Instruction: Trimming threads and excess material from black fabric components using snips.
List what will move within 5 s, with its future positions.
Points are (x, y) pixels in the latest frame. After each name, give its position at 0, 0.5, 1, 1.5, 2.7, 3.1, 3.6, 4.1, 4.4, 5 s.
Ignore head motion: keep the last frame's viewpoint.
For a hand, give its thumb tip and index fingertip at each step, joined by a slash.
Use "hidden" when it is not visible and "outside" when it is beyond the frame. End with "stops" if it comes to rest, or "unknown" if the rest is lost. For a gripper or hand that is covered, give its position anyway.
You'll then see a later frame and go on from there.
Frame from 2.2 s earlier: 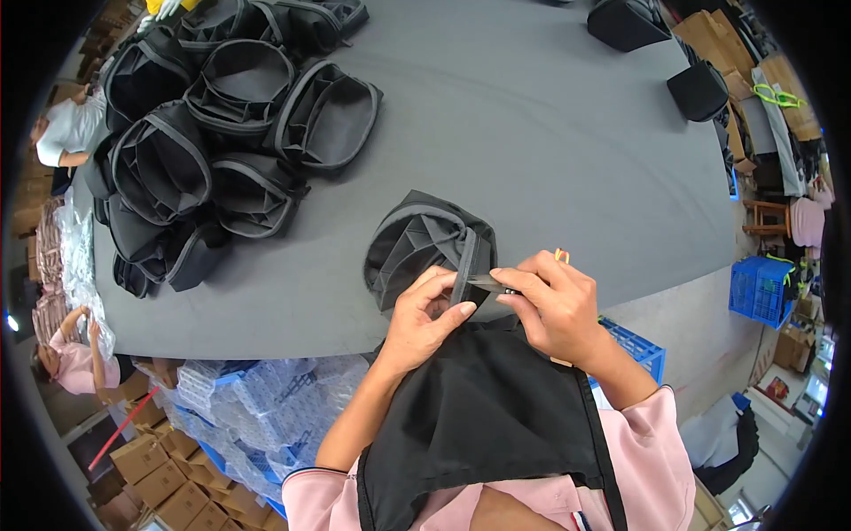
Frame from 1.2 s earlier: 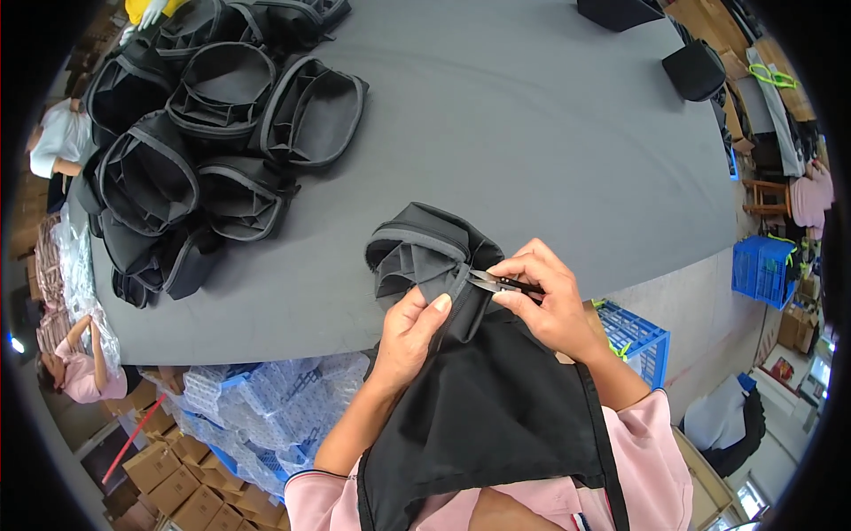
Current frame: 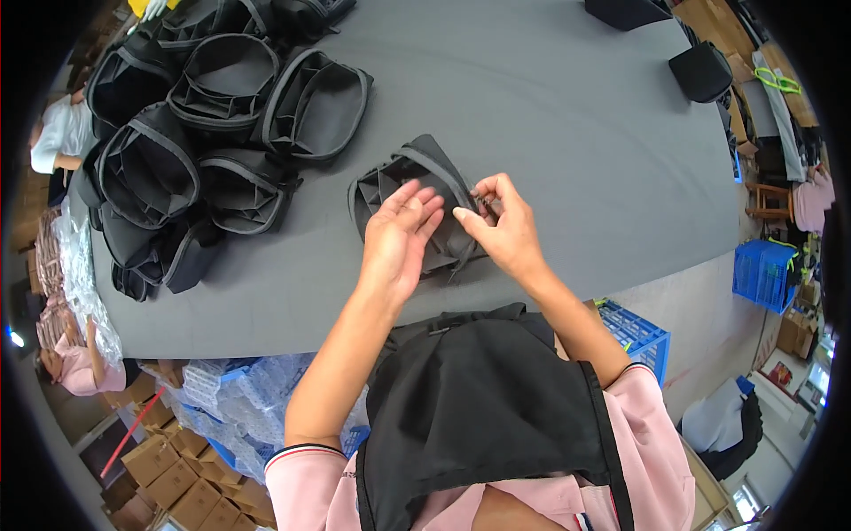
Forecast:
thread snips with orange loop: (484, 207) (450, 198) (502, 259) (477, 250) (470, 242) (479, 237) (484, 240) (472, 258) (495, 241) (433, 243)
black fabric pouch: (415, 206) (408, 270) (409, 271) (408, 271) (403, 280) stops
left hand: (413, 193)/(425, 186) (470, 228)/(446, 242) (452, 224)/(432, 236) (453, 223)/(433, 235) (437, 261)/(429, 263) (437, 259)/(429, 262) (440, 253)/(433, 255) (444, 251)/(436, 251) (444, 252)/(439, 250) (452, 263)/(437, 255)
right hand: (457, 215)/(477, 198) (444, 207)/(442, 208) (493, 260)/(496, 244) (486, 258)/(483, 241) (460, 257)/(461, 252) (460, 255)/(459, 250) (468, 253)/(466, 247) (480, 266)/(475, 248) (468, 252)/(477, 236) (447, 244)/(450, 231)

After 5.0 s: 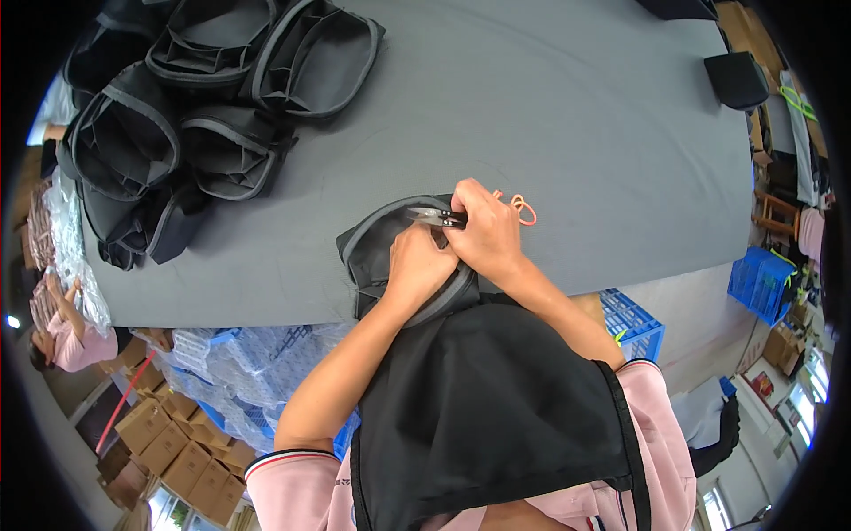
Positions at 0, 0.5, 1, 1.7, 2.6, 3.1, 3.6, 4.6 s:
thread snips with orange loop: (440, 218) (511, 244) (494, 248) (505, 249) (483, 250) (491, 248) (540, 199) (623, 157)
black fabric pouch: (406, 258) (402, 252) (406, 258) (410, 260) (414, 273) (419, 267) (384, 237) hidden
left hand: (460, 241)/(443, 229) (463, 224)/(445, 212) (453, 221)/(447, 219) (446, 237)/(445, 230) (458, 293)/(461, 274) (464, 286)/(470, 269) (338, 244)/(344, 237) unknown
right hand: (456, 220)/(461, 206) (500, 250)/(507, 233) (495, 259)/(495, 237) (498, 259)/(499, 239) (504, 251)/(489, 234) (512, 250)/(500, 234) (530, 222)/(525, 199) (611, 142)/(593, 149)

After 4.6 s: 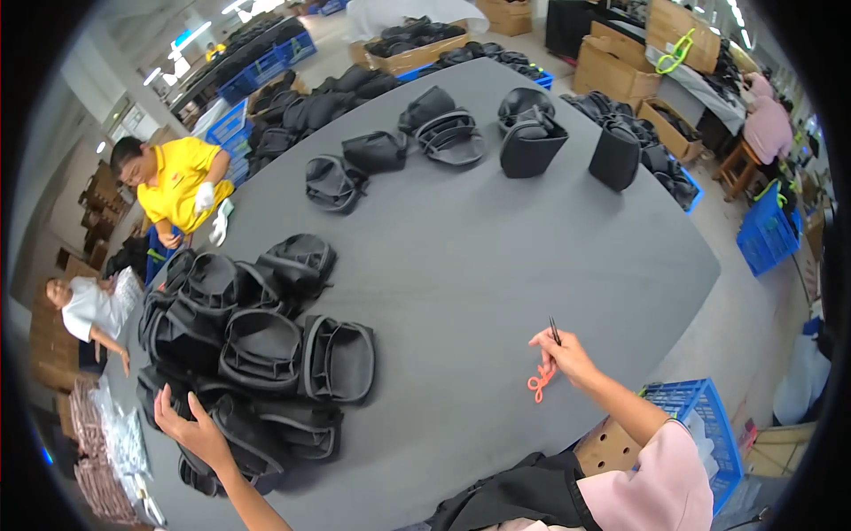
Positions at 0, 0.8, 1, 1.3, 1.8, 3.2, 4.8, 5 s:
thread snips with orange loop: (555, 336) (440, 92) (418, 101) (438, 121) hidden (625, 129) (514, 444) (484, 393)
black fabric pouch: (335, 183) (335, 183) (335, 183) (340, 187) (489, 350) hidden (439, 433) (438, 441)
black fabric pouch: (375, 151) (375, 151) (380, 154) (388, 156) (497, 297) (535, 374) stops
black fabric pouch: (425, 109) (425, 109) (419, 117) (428, 119) (486, 203) (532, 236) stops
black fabric pouch: (449, 138) (449, 138) (449, 138) (459, 153) (552, 205) (540, 316) stops
black fabric pouch: (614, 155) (614, 155) (614, 155) (614, 155) (614, 155) (615, 160) (593, 204) (593, 204)
left hand: (187, 396)/(167, 387) (360, 171)/(348, 139) (367, 160)/(353, 136) (380, 175)/(364, 163) (489, 308)/(471, 295) (500, 168)/(480, 139) (476, 469)/(461, 457) (412, 473)/(367, 465)
right hand: (540, 334)/(533, 345) (436, 94)/(431, 92) (426, 101)/(413, 91) (444, 123)/(442, 121) (492, 172)/(477, 177) (615, 131)/(609, 130) (509, 454)/(500, 456) (466, 411)/(455, 413)

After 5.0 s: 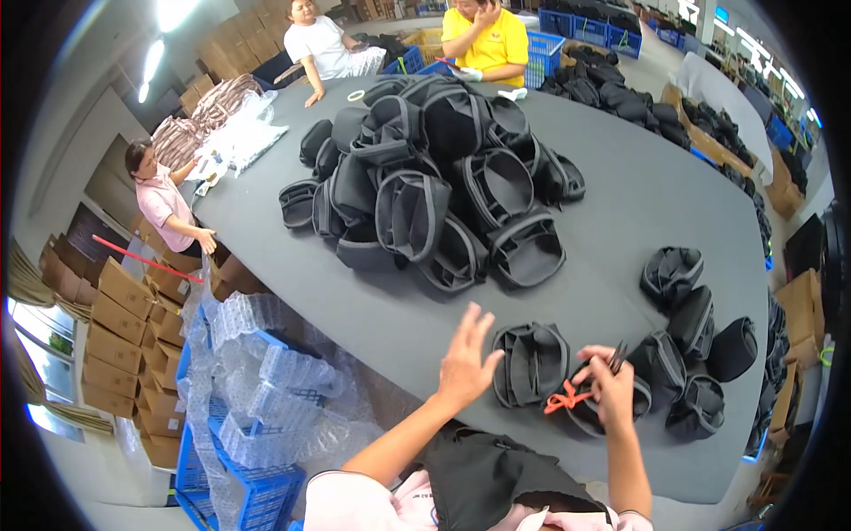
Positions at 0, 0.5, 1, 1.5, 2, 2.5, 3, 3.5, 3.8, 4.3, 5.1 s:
thread snips with orange loop: (617, 358) (549, 246) (498, 207) (521, 211) (603, 414) (562, 406) (528, 418) (566, 373) (553, 382) (551, 378) (545, 385)
black fabric pouch: (531, 364) (531, 364) (531, 364) (531, 364) (531, 364) (533, 361) (517, 362) (513, 359) (500, 353) (490, 355) (492, 349)
black pouch with gray lining: (527, 250) (522, 249) (470, 213) (456, 201) stops
black pouch with gray lining: (411, 214) (421, 198) (381, 166) (364, 155) (374, 172) stops
black pouch with gray lining: (455, 254) (464, 239) (418, 201) (391, 197) stops
black pouch with gray lining: (497, 187) (497, 187) (452, 155) (434, 149) stops
left hand: (504, 362)/(496, 322) (478, 254)/(430, 220) (431, 211)/(388, 179) (400, 195)/(369, 167) (519, 337)/(524, 326) (538, 383)/(548, 377) (542, 358)/(531, 356) (524, 414)/(541, 370) (520, 387)/(513, 378) (522, 377)/(494, 386) (519, 377)/(511, 368)
right hand: (595, 358)/(586, 353) (541, 248)/(545, 234) (485, 213)/(487, 200) (506, 206)/(502, 203) (591, 403)/(582, 397) (549, 397)/(555, 405) (522, 407)/(520, 407) (544, 372)/(552, 385) (527, 377)/(532, 384) (531, 375)/(532, 383) (539, 388)/(548, 379)

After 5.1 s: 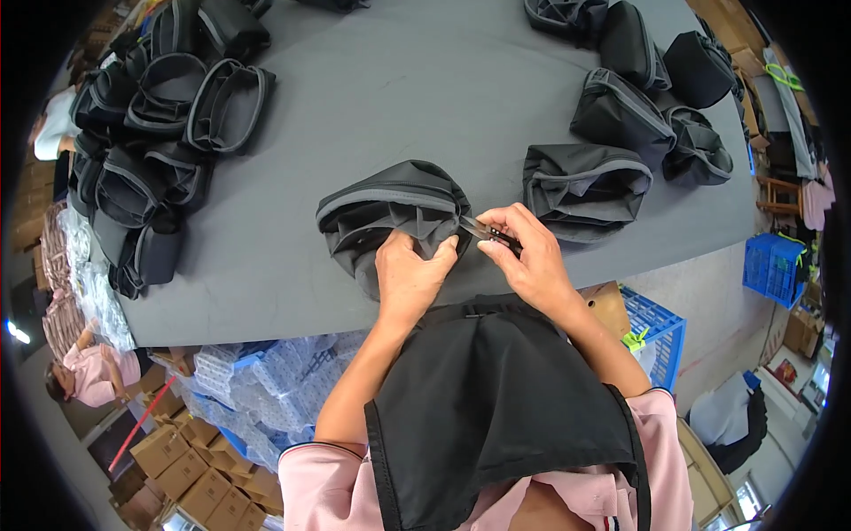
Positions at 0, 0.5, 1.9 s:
thread snips with orange loop: (492, 234) (479, 234) (496, 267)
right hand: (486, 243)/(489, 222) (490, 244)/(485, 221) (496, 276)/(493, 258)

